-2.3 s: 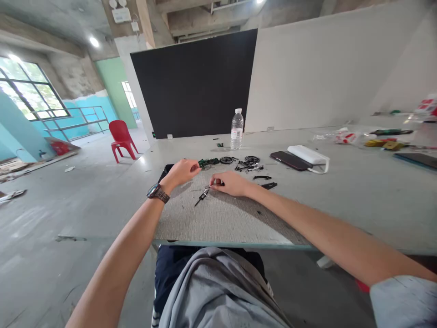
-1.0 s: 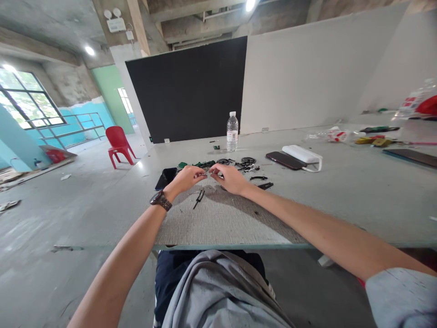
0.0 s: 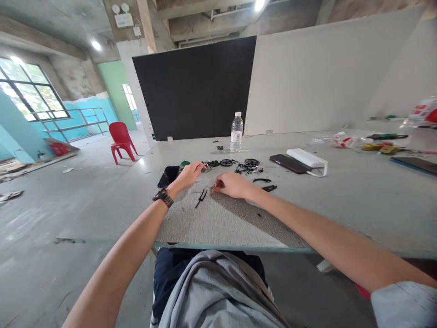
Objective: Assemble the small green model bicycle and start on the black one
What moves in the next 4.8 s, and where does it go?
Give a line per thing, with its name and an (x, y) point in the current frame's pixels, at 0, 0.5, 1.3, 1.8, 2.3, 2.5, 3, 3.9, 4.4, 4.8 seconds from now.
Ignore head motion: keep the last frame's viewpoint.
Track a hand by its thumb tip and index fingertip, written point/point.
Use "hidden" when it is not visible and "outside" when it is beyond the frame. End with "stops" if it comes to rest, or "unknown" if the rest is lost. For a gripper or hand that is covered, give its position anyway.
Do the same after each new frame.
small silver bicycle part: (206, 165) (209, 169) (215, 173) stops
small black screwdriver: (221, 185) (224, 176) (227, 170) stops
left hand: (203, 164)/(205, 171) (209, 168)/(209, 173) (213, 168)/(218, 172) (213, 175)/(220, 172) (217, 184)/(222, 173) (217, 184)/(222, 173) (218, 183)/(222, 173) (215, 173)/(220, 173) (213, 172)/(220, 173) (214, 176)/(221, 174)
right hand: (212, 191)/(220, 190) (215, 176)/(215, 177) (217, 168)/(217, 170) (218, 169)/(218, 170) (218, 170)/(218, 171) (217, 171)/(217, 171) (217, 172)/(216, 172) (217, 175)/(218, 175) (215, 172)/(219, 178) (215, 172)/(219, 178)

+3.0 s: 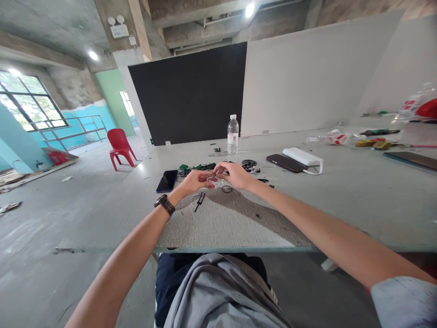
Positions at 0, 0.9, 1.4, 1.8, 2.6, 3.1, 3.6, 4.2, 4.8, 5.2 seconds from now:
left hand: (216, 185)/(220, 175) (213, 176)/(218, 175) (211, 175)/(218, 175) (212, 178)/(219, 176) (215, 179)/(220, 175) (215, 178)/(220, 174) (212, 177)/(219, 174) (211, 175)/(216, 171) (211, 183)/(214, 185) (209, 175)/(211, 177)
right hand: (215, 174)/(214, 174) (214, 178)/(216, 178) (213, 174)/(217, 181) (213, 174)/(218, 180) (214, 174)/(215, 176) (215, 174)/(216, 176) (212, 175)/(216, 176) (211, 175)/(218, 179) (215, 179)/(217, 181) (217, 167)/(222, 168)

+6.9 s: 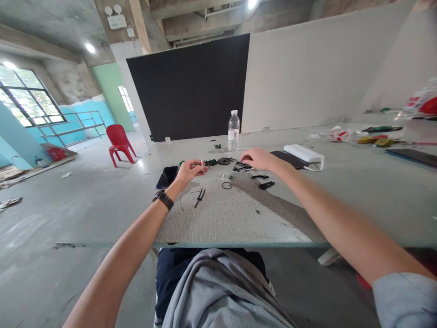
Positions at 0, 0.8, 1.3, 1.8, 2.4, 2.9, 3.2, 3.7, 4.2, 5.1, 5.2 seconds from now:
small silver bicycle part: (203, 165) (204, 166) (205, 166) (207, 169) (211, 171) stops
left hand: (205, 167)/(203, 166) (207, 168)/(206, 168) (208, 169)/(206, 169) (210, 169)/(209, 169) (215, 176)/(213, 175) stops
right hand: (242, 161)/(241, 164) (237, 201)/(236, 198) (234, 199)/(234, 198) (225, 189)/(227, 190) (214, 173)/(212, 175) stops

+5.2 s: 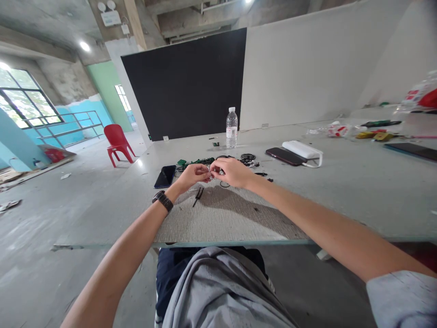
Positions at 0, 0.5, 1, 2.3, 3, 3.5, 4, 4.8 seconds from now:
left hand: (214, 174)/(211, 174) (214, 175)/(211, 174) (214, 175)/(212, 175) (216, 181)/(213, 180) stops
right hand: (212, 173)/(212, 174) (213, 173)/(213, 175) (214, 173)/(213, 175) (211, 179)/(214, 180) (210, 180)/(211, 180) stops

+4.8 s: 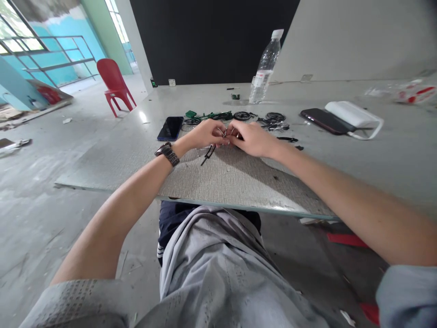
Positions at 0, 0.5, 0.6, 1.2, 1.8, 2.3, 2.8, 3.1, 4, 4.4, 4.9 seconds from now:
small black screwdriver: (238, 136) (241, 148) (238, 153) (237, 154) (241, 139) (247, 133) (242, 142) (242, 143) (244, 141) (241, 143) (245, 143)
left hand: (230, 143)/(227, 140) (228, 133)/(224, 136) (227, 134)/(224, 137) (229, 139)/(228, 135) stops
right hand: (225, 139)/(227, 137) (226, 168)/(230, 161) (227, 174)/(231, 169) (225, 167)/(231, 166) (232, 145)/(232, 147) (238, 132)/(235, 140) (237, 145)/(229, 147) (236, 146)/(229, 148) (236, 145)/(230, 146) (236, 146)/(227, 148) (238, 147)/(231, 149)

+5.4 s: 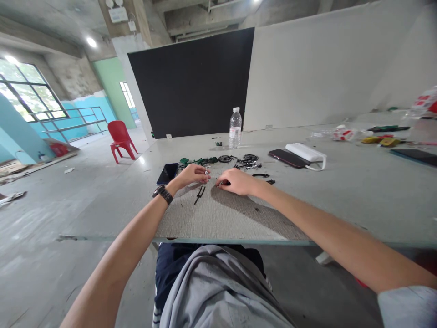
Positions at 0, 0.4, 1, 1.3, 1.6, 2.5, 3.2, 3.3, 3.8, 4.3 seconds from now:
small black screwdriver: (225, 182) (226, 182) (227, 181) (226, 176) (225, 175) (225, 177) (226, 176) (225, 176) (224, 173) (224, 170)
right hand: (220, 186)/(215, 188) (220, 187)/(214, 189) (220, 184)/(215, 187) (216, 178)/(213, 180) (217, 174)/(213, 175) (218, 176)/(216, 179) (218, 177)/(217, 178) (218, 178)/(216, 176) (219, 174)/(216, 177) (222, 172)/(214, 171)

